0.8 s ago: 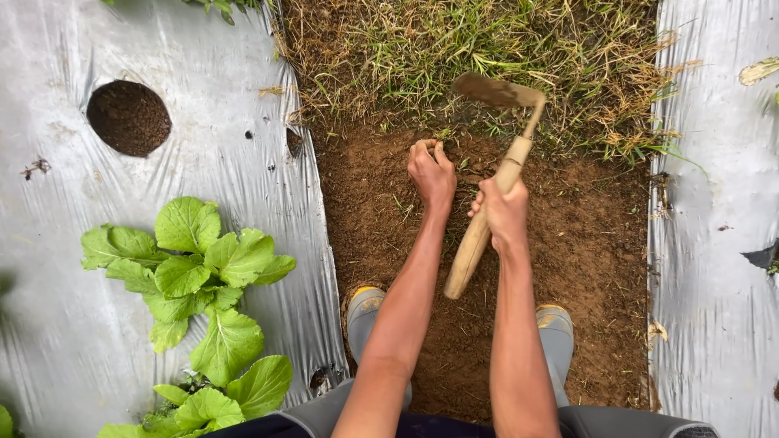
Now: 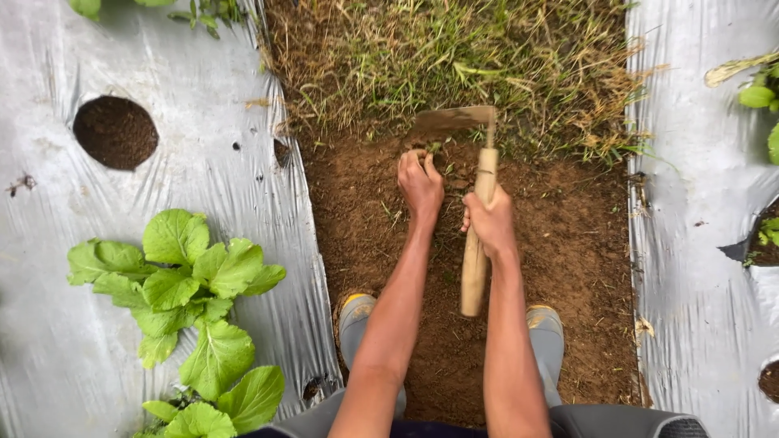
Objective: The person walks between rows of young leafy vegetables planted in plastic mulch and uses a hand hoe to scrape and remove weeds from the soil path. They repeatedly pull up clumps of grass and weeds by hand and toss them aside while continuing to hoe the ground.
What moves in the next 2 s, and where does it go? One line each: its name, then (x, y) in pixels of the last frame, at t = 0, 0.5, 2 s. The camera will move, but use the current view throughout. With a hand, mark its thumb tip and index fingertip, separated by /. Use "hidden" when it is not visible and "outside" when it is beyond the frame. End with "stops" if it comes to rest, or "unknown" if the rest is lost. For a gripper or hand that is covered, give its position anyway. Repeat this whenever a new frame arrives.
small clump of grass and weeds: (432, 147) (446, 171) (455, 185)
left hand: (425, 158)/(427, 155) (436, 178)/(438, 174) (439, 185)/(443, 176)
right hand: (468, 198)/(468, 191) (468, 181)/(471, 176) (469, 194)/(471, 195)

